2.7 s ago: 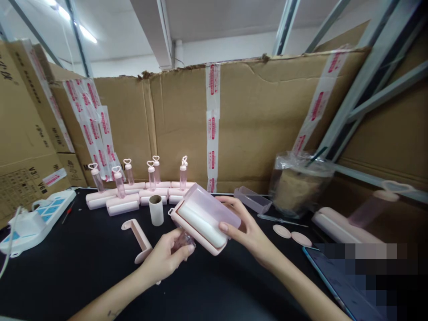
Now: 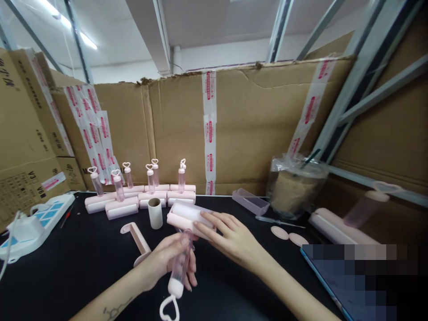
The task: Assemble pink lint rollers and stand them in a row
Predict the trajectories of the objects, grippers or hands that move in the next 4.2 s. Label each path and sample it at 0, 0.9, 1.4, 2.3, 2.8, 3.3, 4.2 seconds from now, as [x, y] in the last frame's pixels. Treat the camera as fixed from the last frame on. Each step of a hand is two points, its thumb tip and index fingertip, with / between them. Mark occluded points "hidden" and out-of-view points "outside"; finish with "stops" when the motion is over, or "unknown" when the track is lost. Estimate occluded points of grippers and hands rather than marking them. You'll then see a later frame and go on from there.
pink lint roller with heart handle: [185, 234] [210, 194] stops
translucent pink roller cover: [192, 213] [209, 200] stops
pink roller frame with oval ends: [138, 243] [138, 243] [142, 250] [221, 219] [216, 231] [208, 244] [214, 261]
translucent handle with heart loop: hidden [180, 233] [180, 232] [181, 234] [188, 246] [189, 253] [192, 267]
left hand: [186, 235]/[195, 242] [206, 272]/[208, 275] [160, 216]/[164, 216] [181, 245]/[195, 236] [195, 253]/[197, 238] [196, 256]/[197, 248] [203, 268]/[200, 280]
right hand: [212, 235]/[194, 225] [213, 195]/[212, 190] [181, 232]/[178, 231] [228, 224]/[241, 232] [223, 245]/[213, 235] [213, 258]/[205, 240] [213, 276]/[209, 268]

